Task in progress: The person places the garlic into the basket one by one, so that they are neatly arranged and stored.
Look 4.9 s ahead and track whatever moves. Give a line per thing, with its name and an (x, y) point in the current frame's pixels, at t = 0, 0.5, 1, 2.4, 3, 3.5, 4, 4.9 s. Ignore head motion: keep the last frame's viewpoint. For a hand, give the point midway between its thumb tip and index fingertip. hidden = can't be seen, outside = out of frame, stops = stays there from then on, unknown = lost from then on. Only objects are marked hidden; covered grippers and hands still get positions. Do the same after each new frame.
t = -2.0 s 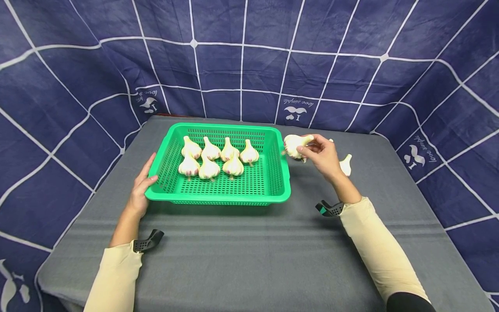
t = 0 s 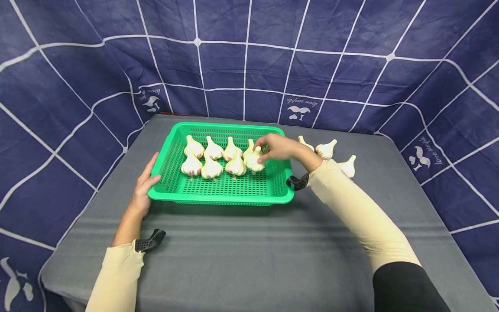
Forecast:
white garlic bulb: (254, 161) (255, 167) (256, 171) (262, 168) stops
right hand: (253, 157) (253, 164) (253, 167) (261, 151) (272, 145) (281, 148) (287, 153) (328, 153)

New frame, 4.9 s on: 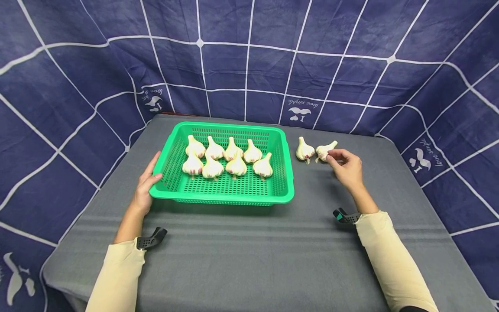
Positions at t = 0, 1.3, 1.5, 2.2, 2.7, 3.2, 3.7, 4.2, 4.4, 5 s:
white garlic bulb: (346, 170) (346, 170) (346, 170) (346, 170) (344, 169) (347, 161) (337, 140) (315, 132) (308, 127) (274, 124)
right hand: (328, 154) (358, 165) (356, 167) (348, 168) (347, 169) (348, 161) (339, 141) (317, 133) (309, 129) (274, 125)

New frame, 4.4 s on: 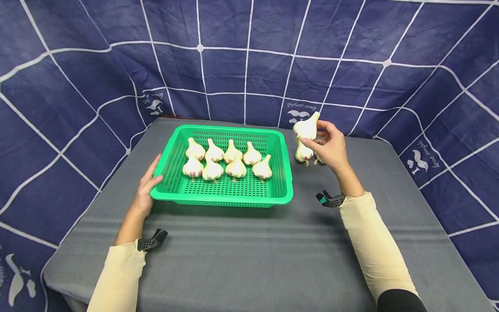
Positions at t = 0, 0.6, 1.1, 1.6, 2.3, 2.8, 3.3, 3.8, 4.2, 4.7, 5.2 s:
white garlic bulb: (306, 128) (272, 126) (242, 131) (218, 146) (193, 163) (184, 176) (185, 184) stops
right hand: (307, 131) (272, 127) (240, 132) (215, 151) (189, 168) (181, 180) (185, 189) (184, 191) (184, 191) (187, 191) (189, 188)

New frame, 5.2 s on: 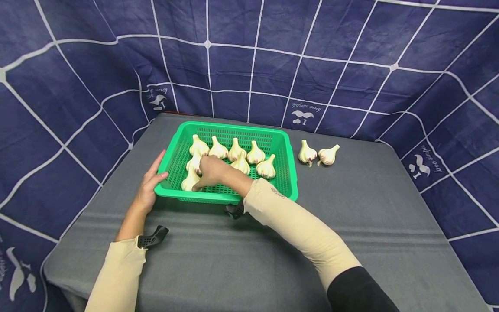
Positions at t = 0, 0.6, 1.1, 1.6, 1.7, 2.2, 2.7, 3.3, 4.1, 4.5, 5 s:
right hand: (194, 186) (211, 177) (238, 150) (293, 121) (301, 123) (319, 139) (326, 142) (333, 141) (327, 147) (329, 148) (328, 151)

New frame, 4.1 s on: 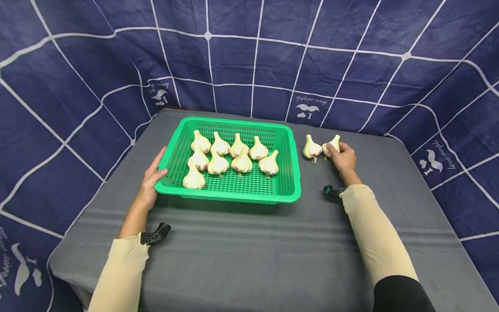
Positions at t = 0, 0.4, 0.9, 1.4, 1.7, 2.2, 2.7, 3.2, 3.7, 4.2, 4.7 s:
white garlic bulb: (331, 148) (333, 149) (333, 149) (334, 148) (334, 145) (337, 138) (339, 126) (332, 120) (323, 121) (314, 122) (278, 131)
right hand: (333, 142) (335, 144) (333, 147) (334, 147) (335, 145) (338, 137) (339, 124) (332, 119) (323, 121) (314, 121) (277, 131)

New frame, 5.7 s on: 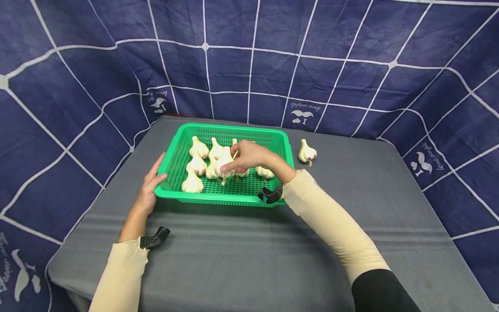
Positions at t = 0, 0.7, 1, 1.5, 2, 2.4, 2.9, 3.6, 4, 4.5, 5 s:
white garlic bulb: (225, 164) (208, 181) (209, 182) (211, 184) stops
right hand: (224, 166) (209, 182) (210, 187) (211, 188) (215, 185) (225, 169) (239, 154) (259, 143) (274, 139) (293, 138) (310, 144)

